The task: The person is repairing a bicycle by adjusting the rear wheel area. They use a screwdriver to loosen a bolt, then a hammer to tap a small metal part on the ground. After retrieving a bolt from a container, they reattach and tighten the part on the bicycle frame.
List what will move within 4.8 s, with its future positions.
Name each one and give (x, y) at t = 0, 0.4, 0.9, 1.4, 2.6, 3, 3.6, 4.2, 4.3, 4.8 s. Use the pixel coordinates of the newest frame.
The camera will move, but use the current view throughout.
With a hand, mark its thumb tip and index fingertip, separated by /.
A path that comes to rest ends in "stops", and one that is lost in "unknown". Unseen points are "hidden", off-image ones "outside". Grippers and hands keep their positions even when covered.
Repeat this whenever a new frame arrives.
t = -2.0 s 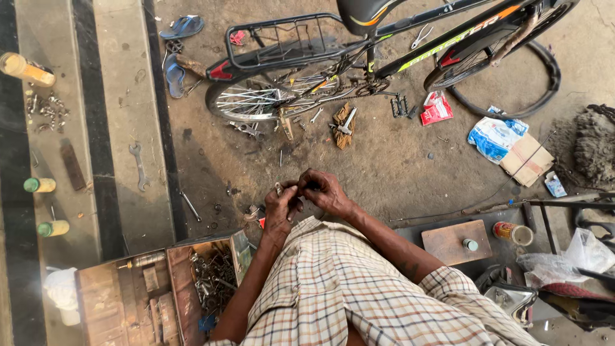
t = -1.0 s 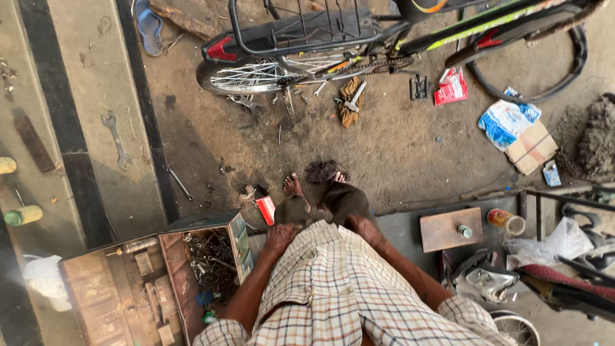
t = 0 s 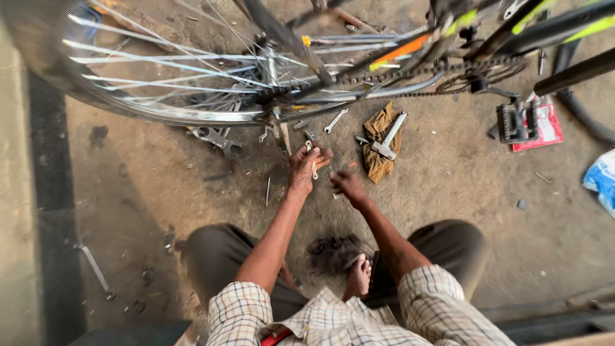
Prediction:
yellow metal clamp: (312, 161) (323, 174) (356, 169) (383, 107) (374, 89) (378, 90) (381, 92) hidden hidden hidden
left hand: (322, 139)/(324, 133) (327, 150)/(329, 148) (315, 163)/(314, 160) (379, 106)/(382, 95) (379, 71)/(372, 76) (386, 65)/(378, 71) (387, 68)/(378, 72) (383, 69)/(377, 70) (382, 70)/(378, 68) (373, 81)/(374, 80)
right hand: (319, 163)/(317, 165) (326, 171)/(323, 169) (360, 170)/(357, 164) (378, 106)/(373, 104) (376, 87)/(370, 85) (379, 90)/(375, 86) (383, 100)/(381, 92) (392, 103)/(387, 96) (393, 105)/(389, 97) (398, 81)/(403, 79)

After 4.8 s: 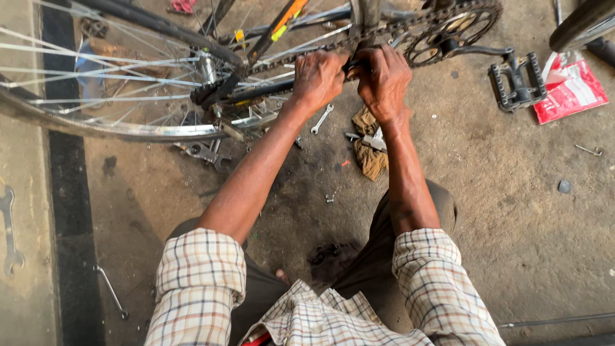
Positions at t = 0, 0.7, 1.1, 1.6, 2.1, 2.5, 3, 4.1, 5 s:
yellow metal clamp: hidden hidden (346, 67) (347, 64) (330, 74) (316, 82) (298, 93) hidden (283, 85)
left hand: (341, 69)/(342, 68) (339, 77)/(335, 76) (337, 72)/(334, 73) (344, 69)/(339, 68) (363, 71)/(349, 62) (358, 68)/(370, 54) (273, 123)/(271, 112) (283, 99)/(285, 91) (287, 95)/(285, 89)
right hand: (360, 62)/(363, 57) (352, 65)/(354, 59) (351, 63)/(355, 63) (356, 65)/(359, 64) (347, 72)/(352, 63) (353, 80)/(353, 68) (294, 100)/(301, 87) (282, 82)/(285, 82) (278, 91)/(279, 83)

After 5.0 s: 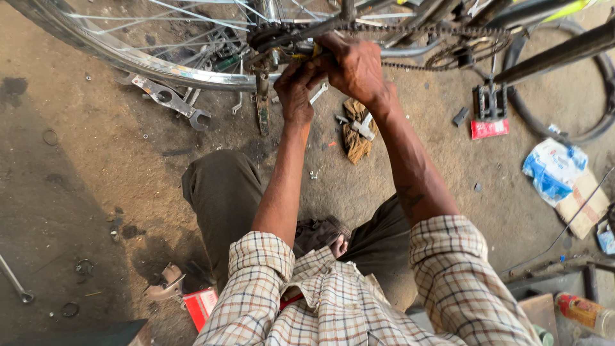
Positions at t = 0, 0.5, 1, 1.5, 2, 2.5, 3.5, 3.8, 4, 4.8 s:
yellow metal clamp: (316, 50) hidden hidden hidden (316, 53) (319, 55) (326, 53) (329, 53) (333, 53) (336, 54)
small steel bolt: (314, 177) (314, 177) (314, 177) (313, 176) (318, 152) (325, 117) (315, 66) stops
left hand: (311, 62)/(310, 55) (305, 62)/(300, 55) (303, 63)/(302, 59) (305, 65)/(307, 59) (309, 68)/(311, 60) (310, 68)/(313, 62) (309, 69)/(313, 70) (307, 70)/(314, 71) (303, 70)/(312, 69) (311, 70)/(319, 74)

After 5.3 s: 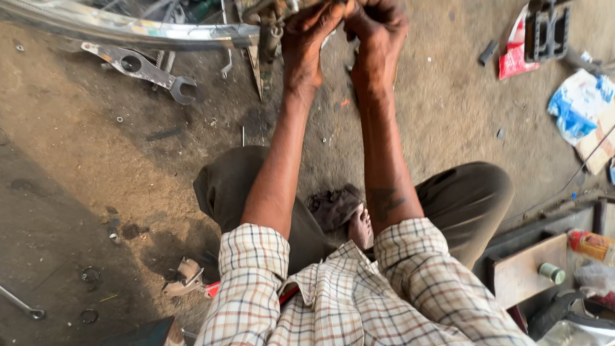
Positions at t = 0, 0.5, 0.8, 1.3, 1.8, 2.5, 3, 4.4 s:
yellow metal clamp: (348, 6) outside outside outside outside outside outside outside
small steel nut: (324, 140) (324, 142) hidden hidden hidden hidden hidden outside
left hand: (334, 18)/(336, 2) (331, 12)/(333, 7) (331, 10)/(329, 5) (329, 9)/(326, 3) (329, 8)/(325, 3) (302, 5)/(297, 7) outside outside/(292, 2)
right hand: (349, 5)/(350, 15) (320, 139)/(322, 135) (317, 125)/(318, 115) (360, 15)/(355, 9) outside outside outside outside

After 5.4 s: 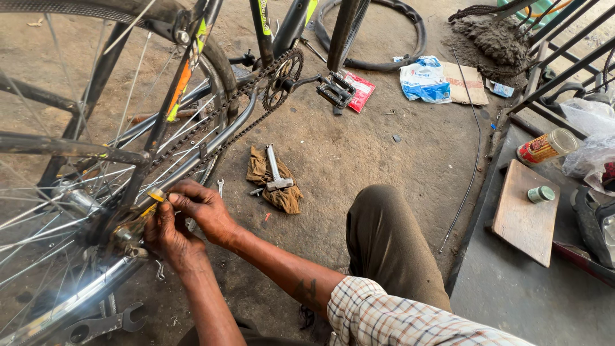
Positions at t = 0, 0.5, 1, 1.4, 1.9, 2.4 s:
yellow metal clamp: (157, 196) (165, 192) (194, 172) (199, 164) (199, 166) (191, 175)
left hand: (165, 205)/(162, 201) (160, 219)/(173, 204) (178, 203)/(185, 189) (182, 191)/(195, 183) (183, 197)/(194, 185) (183, 202)/(189, 186)
right hand: (171, 199)/(166, 195) (181, 204)/(183, 197) (190, 189)/(193, 188) (196, 182)/(197, 187) (194, 188)/(197, 191) (194, 190)/(197, 189)

